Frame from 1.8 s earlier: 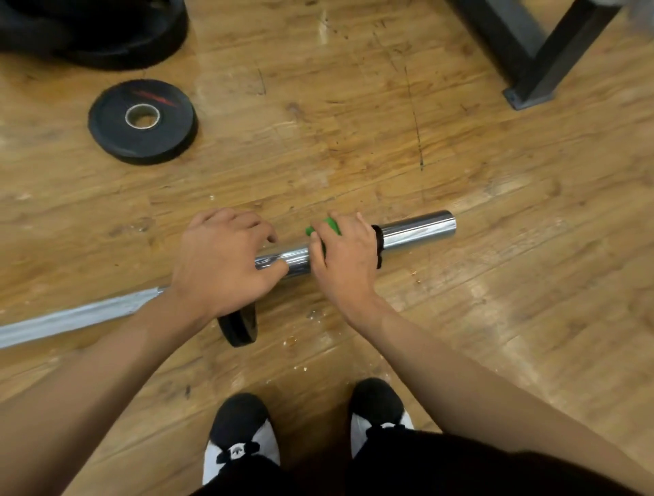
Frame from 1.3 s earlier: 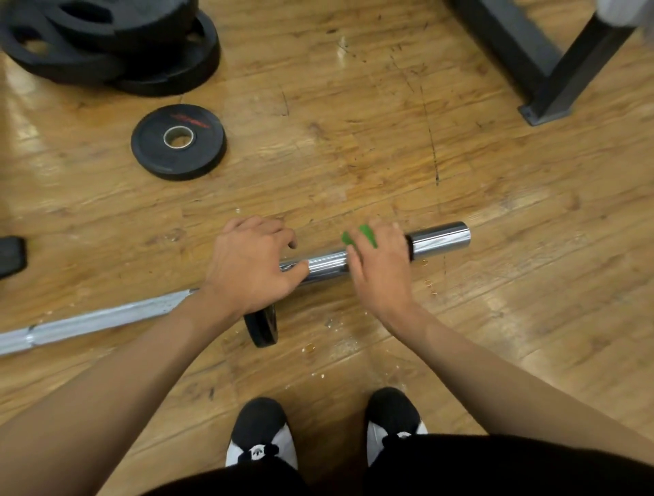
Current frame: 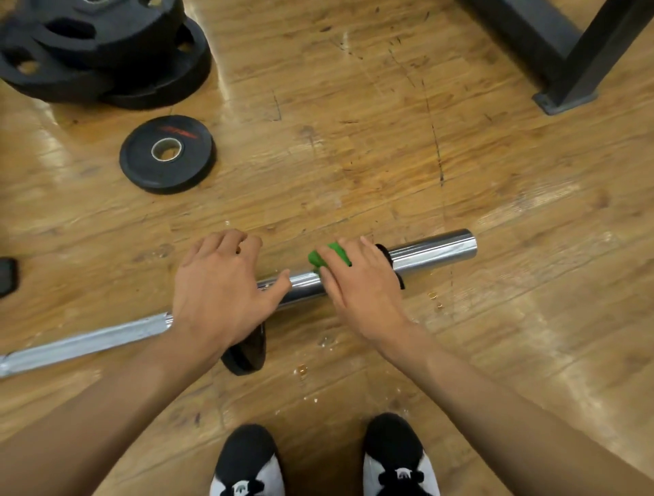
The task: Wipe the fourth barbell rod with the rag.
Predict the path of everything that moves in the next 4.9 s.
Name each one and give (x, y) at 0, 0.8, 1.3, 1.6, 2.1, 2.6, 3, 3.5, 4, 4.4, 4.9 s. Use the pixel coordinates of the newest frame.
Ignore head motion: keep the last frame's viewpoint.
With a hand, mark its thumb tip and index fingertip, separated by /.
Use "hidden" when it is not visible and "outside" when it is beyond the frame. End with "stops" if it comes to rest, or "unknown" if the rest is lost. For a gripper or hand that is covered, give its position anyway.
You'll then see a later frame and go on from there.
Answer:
green rag with black trim: (339, 258) (441, 273) (375, 308) (432, 288) (447, 275) (380, 268) (348, 264) (410, 192) (421, 193) (345, 212) (346, 216)
steel barbell with a small black plate: (243, 301) (249, 350) (255, 370) (263, 364) (257, 351) (240, 328) (244, 300) (237, 251) (238, 248) (238, 247) (236, 241)
left hand: (285, 271)/(250, 256) (280, 340)/(260, 302) (285, 369)/(269, 331) (292, 361)/(272, 327) (286, 339)/(270, 308) (254, 285)/(242, 259) (273, 293)/(260, 257) (267, 235)/(239, 209) (269, 227)/(243, 209) (269, 226)/(242, 208) (268, 210)/(248, 194)
right hand: (327, 264)/(325, 247) (435, 278)/(435, 257) (365, 312)/(361, 293) (420, 295)/(420, 285) (447, 282)/(440, 257) (369, 271)/(366, 234) (336, 277)/(337, 240) (404, 200)/(407, 172) (410, 208)/(411, 175) (329, 219)/(338, 214) (318, 225)/(327, 198)

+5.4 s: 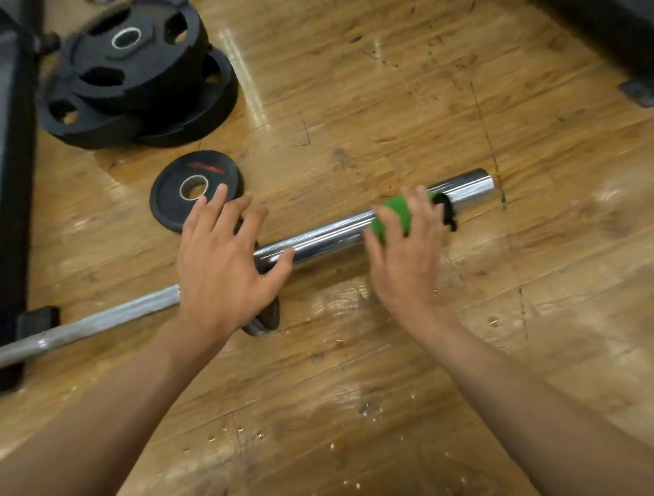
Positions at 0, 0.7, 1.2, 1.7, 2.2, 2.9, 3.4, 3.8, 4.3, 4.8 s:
green rag with black trim: (401, 216) (382, 222) (446, 176) (448, 174) (385, 192) (402, 203) (325, 248) (438, 232) (444, 300) (353, 395)
steel barbell with a small black plate: (252, 266) (257, 267) (249, 255) (249, 251) (248, 250) (248, 259) (242, 294) (236, 336) (255, 394) (276, 455)
left hand: (285, 245)/(257, 210) (291, 243)/(261, 214) (272, 206)/(252, 187) (273, 201)/(253, 184) (271, 204)/(251, 191) (276, 228)/(250, 215) (301, 292)/(267, 257) (303, 362)/(279, 305) (274, 376)/(257, 325) (320, 451)/(302, 394)
right hand: (366, 223)/(378, 204) (357, 224)/(363, 198) (420, 178)/(427, 154) (426, 180)/(430, 152) (366, 197)/(362, 169) (383, 214)/(381, 184) (310, 264)/(305, 234) (418, 237)/(425, 225) (433, 289)/(438, 264) (339, 403)/(337, 365)

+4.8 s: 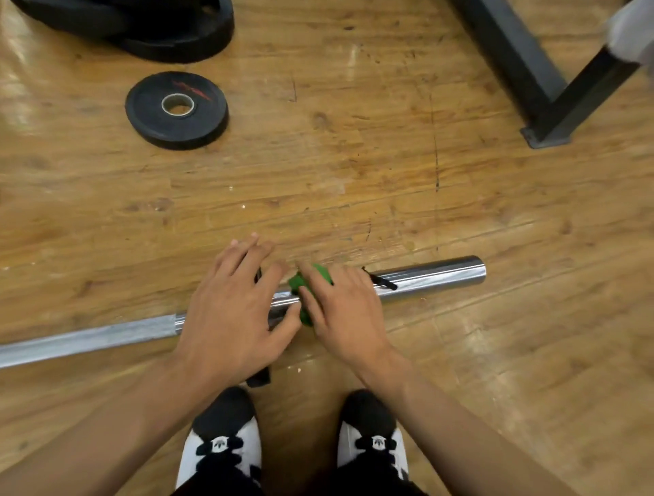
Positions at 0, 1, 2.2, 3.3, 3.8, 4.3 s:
green rag with black trim: (317, 283) (404, 259) (361, 223) (331, 178) (320, 166) (258, 150)
steel barbell with a small black plate: (255, 309) (255, 302) (241, 238) (236, 176) (233, 159) (234, 143)
left hand: (295, 303)/(280, 272) (283, 291)/(268, 246) (251, 235)/(234, 192) (242, 162)/(218, 116) (237, 131)/(220, 96) (224, 100)/(216, 75)
right hand: (306, 285)/(306, 262) (397, 263)/(398, 243) (361, 230)/(366, 190) (329, 182)/(336, 147) (320, 175)/(314, 144) (270, 163)/(251, 128)

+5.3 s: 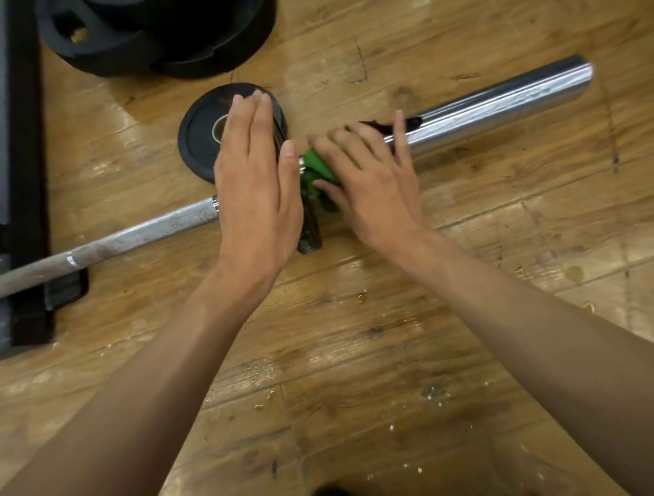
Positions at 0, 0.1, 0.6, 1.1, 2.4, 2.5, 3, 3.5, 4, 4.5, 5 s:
green rag with black trim: (324, 170) (373, 158) (338, 157) (480, 142) (529, 391) (645, 395) (469, 434) (476, 418) (634, 310) (428, 325) (466, 312)
steel barbell with a small black plate: (291, 178) (292, 180) (294, 187) (298, 216) (356, 490) outside outside outside (347, 420) (338, 377) (338, 374)
left hand: (279, 138)/(254, 97) (283, 147)/(257, 102) (292, 170)/(263, 122) (321, 237)/(281, 177) (431, 486)/(386, 396) outside/(390, 405) outside/(390, 442) (439, 486)/(390, 405) (391, 414)/(362, 337) (378, 355)/(332, 267) (374, 351)/(339, 271)
right hand: (323, 174)/(325, 134) (363, 161)/(372, 117) (320, 167)/(325, 138) (490, 124)/(492, 110) (540, 377)/(530, 362) outside/(643, 370) (478, 429)/(471, 415) (480, 419)/(479, 379) (646, 306)/(647, 283) (421, 333)/(426, 291) (463, 321)/(463, 283)

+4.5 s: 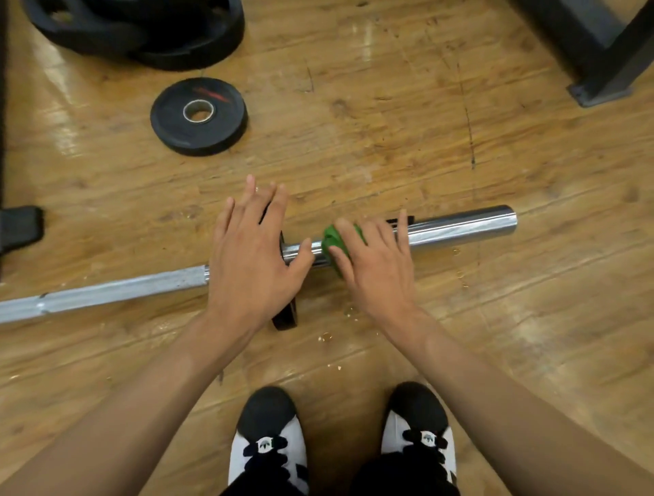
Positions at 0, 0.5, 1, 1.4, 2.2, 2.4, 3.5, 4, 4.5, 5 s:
green rag with black trim: (343, 241) (367, 231) (461, 227) (336, 240) (285, 220) (175, 248) (215, 245) (214, 236) (212, 225) (211, 227)
steel barbell with a small black plate: (278, 260) (278, 259) (279, 260) (277, 259) (235, 275) (200, 281) (184, 275) (179, 269) (179, 258) (183, 258)
left hand: (305, 237)/(278, 186) (302, 235)/(282, 191) (299, 236)/(281, 192) (296, 229)/(274, 186) (176, 283)/(168, 232) (168, 291)/(163, 255) (178, 294)/(170, 251) (156, 295)/(169, 242) (139, 306)/(166, 245) (142, 313)/(167, 245)
right hand: (338, 243)/(343, 220) (364, 233)/(366, 215) (464, 227)/(470, 206) (315, 241)/(333, 220) (247, 214)/(282, 187) (152, 260)/(190, 230) (201, 251)/(216, 246) (198, 237)/(216, 238) (207, 234)/(215, 226) (201, 225)/(217, 212)

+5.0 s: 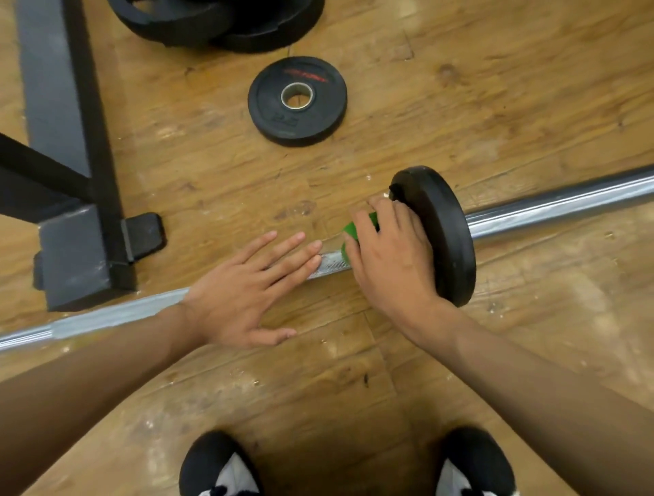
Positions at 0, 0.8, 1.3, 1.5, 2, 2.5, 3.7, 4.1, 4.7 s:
green rag with black trim: (361, 229) (366, 234) (366, 250) (369, 251) (377, 258) (374, 255) (372, 234) (365, 215) (371, 235)
steel barbell with a small black plate: (331, 263) (329, 250) (327, 269) (327, 279) (331, 285) (330, 285) (328, 254) (320, 247) (320, 256)
left hand: (299, 322)/(313, 251) (299, 306)/(310, 233) (316, 315)/(312, 245) (323, 319)/(314, 251) (317, 311)/(307, 260) (317, 310)/(305, 262) (320, 279)/(296, 230) (315, 268)/(295, 220) (322, 278)/(296, 229)
right hand: (354, 228)/(361, 211) (355, 252)/(363, 220) (362, 266)/(370, 231) (355, 261)/(370, 243) (363, 265)/(376, 252) (362, 258)/(376, 243) (367, 238)/(375, 211) (345, 220)/(365, 203) (385, 267)/(366, 227)

